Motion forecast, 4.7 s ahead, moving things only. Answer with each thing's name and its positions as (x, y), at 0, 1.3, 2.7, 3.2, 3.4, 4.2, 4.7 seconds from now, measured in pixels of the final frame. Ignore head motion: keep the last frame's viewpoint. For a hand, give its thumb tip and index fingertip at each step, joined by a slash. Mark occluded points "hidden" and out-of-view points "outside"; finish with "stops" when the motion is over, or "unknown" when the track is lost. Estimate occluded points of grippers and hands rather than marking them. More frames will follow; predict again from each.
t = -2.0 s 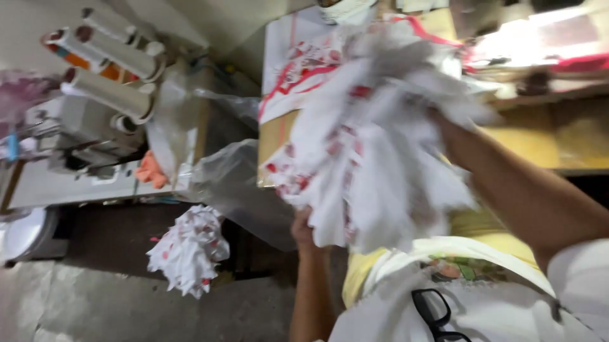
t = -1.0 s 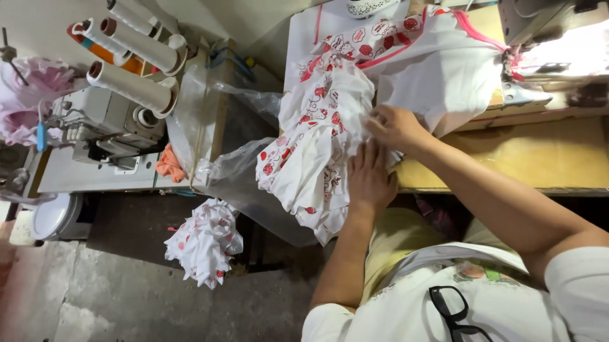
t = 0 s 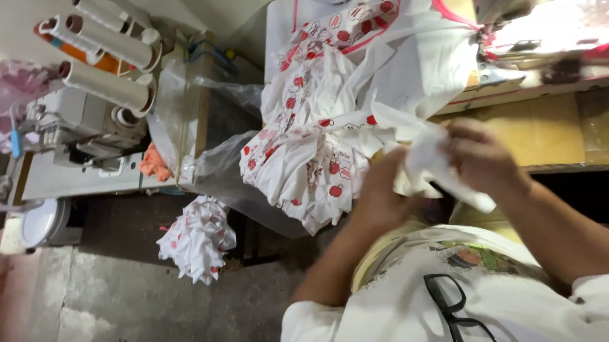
white and red printed fabric piece: (419, 157) (383, 242) (363, 274) hidden hidden hidden hidden
white and red printed fabric piece: hidden hidden (339, 271) (373, 260) stops
white and red printed fabric piece: hidden hidden hidden hidden (342, 112) (239, 107) (354, 227)
left hand: (410, 186)/(397, 153) (275, 219)/(278, 207) (272, 237)/(278, 236) (306, 145)/(307, 128) (339, 130)/(345, 108) (149, 131)/(130, 99) (253, 211)/(240, 199)
right hand: (447, 143)/(446, 136) (431, 225)/(413, 218) (431, 206)/(427, 208) (426, 221)/(414, 211) (424, 222)/(410, 213) (336, 95)/(331, 82) (446, 234)/(439, 233)

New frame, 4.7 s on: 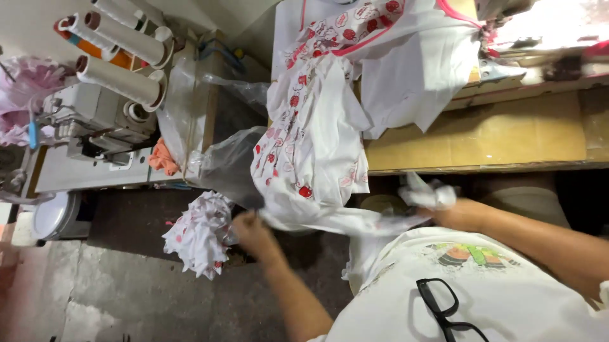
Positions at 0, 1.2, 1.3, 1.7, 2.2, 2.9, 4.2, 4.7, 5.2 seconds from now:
white and red printed fabric piece: (357, 221) (369, 246) (369, 246) (369, 246) hidden hidden hidden hidden hidden
white and red printed fabric piece: hidden (265, 147) (260, 152) (353, 228) (378, 230) stops
white and red printed fabric piece: hidden hidden hidden hidden (347, 126) (312, 213) (318, 166) (361, 147) (350, 130)
left hand: (258, 204)/(245, 192) (207, 178)/(195, 147) (202, 192)/(186, 161) (283, 197)/(278, 195) (357, 136)/(357, 137) (256, 225)/(255, 209) (286, 92)/(282, 83) (331, 178)/(330, 157) (299, 149)/(299, 127)
right hand: (449, 233)/(442, 232) (347, 95)/(333, 79) (351, 92)/(337, 84) (431, 221)/(426, 217) (421, 183)/(416, 176) (363, 151)/(344, 139) (381, 179)/(374, 171) (445, 135)/(427, 104) (430, 126)/(417, 111)

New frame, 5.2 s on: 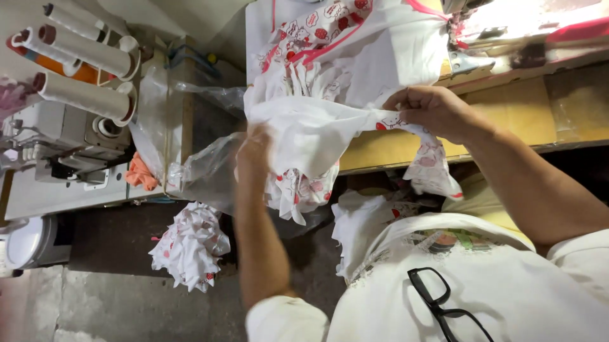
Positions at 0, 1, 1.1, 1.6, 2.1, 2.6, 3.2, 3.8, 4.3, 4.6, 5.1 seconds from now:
white and red printed fabric piece: (324, 128) (392, 127) (399, 126) (423, 132) (439, 129) (447, 111) (432, 88) (435, 98) (453, 124) (438, 111) (423, 93)
left hand: (276, 152)/(273, 130) (393, 75)/(377, 42) (413, 71)/(405, 38) (432, 92)/(447, 74) (445, 84)/(449, 66) (440, 72)/(449, 41) (399, 57)/(392, 48) (422, 161)/(429, 157) (419, 162)/(425, 162) (415, 160)/(423, 157) (407, 48)/(407, 56)
right hand: (399, 118)/(386, 105) (429, 161)/(418, 158) (434, 160)/(424, 158) (472, 152)/(458, 147) (488, 144)/(475, 141) (485, 142)/(480, 144) (463, 142)/(465, 152) (457, 115)/(459, 119) outside (453, 109)/(457, 109) (461, 106)/(457, 116)

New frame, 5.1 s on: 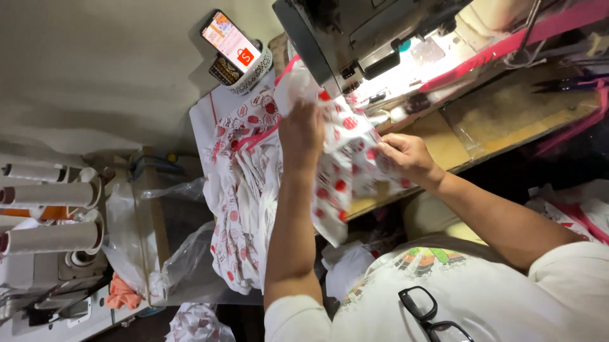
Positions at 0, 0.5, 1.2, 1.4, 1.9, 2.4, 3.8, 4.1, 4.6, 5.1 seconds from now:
white and red printed fabric piece: (343, 143) (334, 117) (300, 86) (299, 78) (344, 151) (340, 189) (357, 174) (359, 168) (371, 161) (357, 151)
left hand: (315, 112)/(317, 118) (345, 147)/(342, 133) (312, 86)/(310, 76) (289, 82)/(296, 65) (346, 167)/(334, 141) (386, 234)/(383, 217) (353, 127)/(340, 108) (345, 142)/(346, 124) (354, 128)/(345, 111) (359, 153)/(348, 128)
right hand: (378, 143)/(379, 152) (386, 159)/(380, 150) (362, 137)/(352, 115) (367, 148)/(358, 121) (355, 196)/(345, 193) (354, 194)/(352, 188) (403, 157)/(406, 164) (403, 154)/(407, 160) (417, 142)/(418, 147) (405, 154)/(409, 157)

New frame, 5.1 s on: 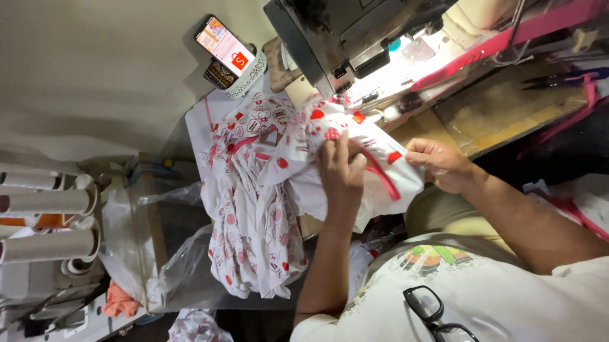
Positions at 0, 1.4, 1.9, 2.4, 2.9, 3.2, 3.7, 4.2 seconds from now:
white and red printed fabric piece: (357, 157) (302, 114) (284, 123) (268, 124) stops
white and red printed fabric piece: hidden hidden hidden (263, 215) (232, 222) (231, 212) (296, 192) (300, 205)
left hand: (359, 159)/(347, 134) (310, 148)/(313, 129) (255, 175)/(249, 156) (256, 220)/(253, 213) (209, 229)/(204, 221) (166, 250)/(158, 240) (249, 214)/(246, 200) (253, 211)/(255, 210)
right hand: (404, 158)/(409, 161) (363, 132)/(353, 123) (304, 164)/(300, 154) (277, 209)/(288, 202) (262, 218)/(271, 208) (294, 194)/(288, 191) (363, 156)/(363, 162) (325, 211)/(325, 203)

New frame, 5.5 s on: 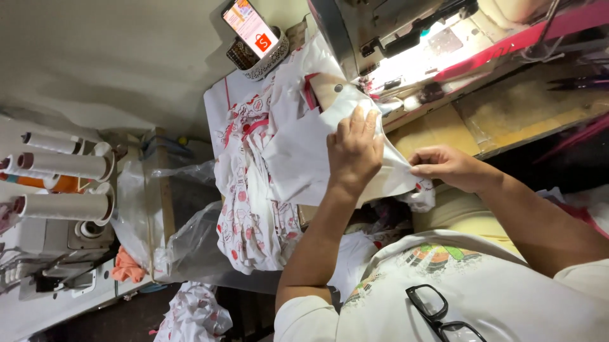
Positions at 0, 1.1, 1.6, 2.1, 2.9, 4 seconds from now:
white and red printed fabric piece: (343, 157) (356, 112) (373, 134) (379, 137) (344, 113) (317, 79)
left hand: (377, 134)/(373, 112) (332, 109)/(324, 104) (377, 187)/(384, 185) (380, 187)/(389, 184) (358, 117)/(359, 114) (337, 80)/(339, 77)
right hand: (410, 171)/(408, 174) (398, 144)/(399, 153) (416, 166)/(417, 156) (398, 137)/(396, 138) (395, 138)/(396, 144) (384, 122)/(374, 107)

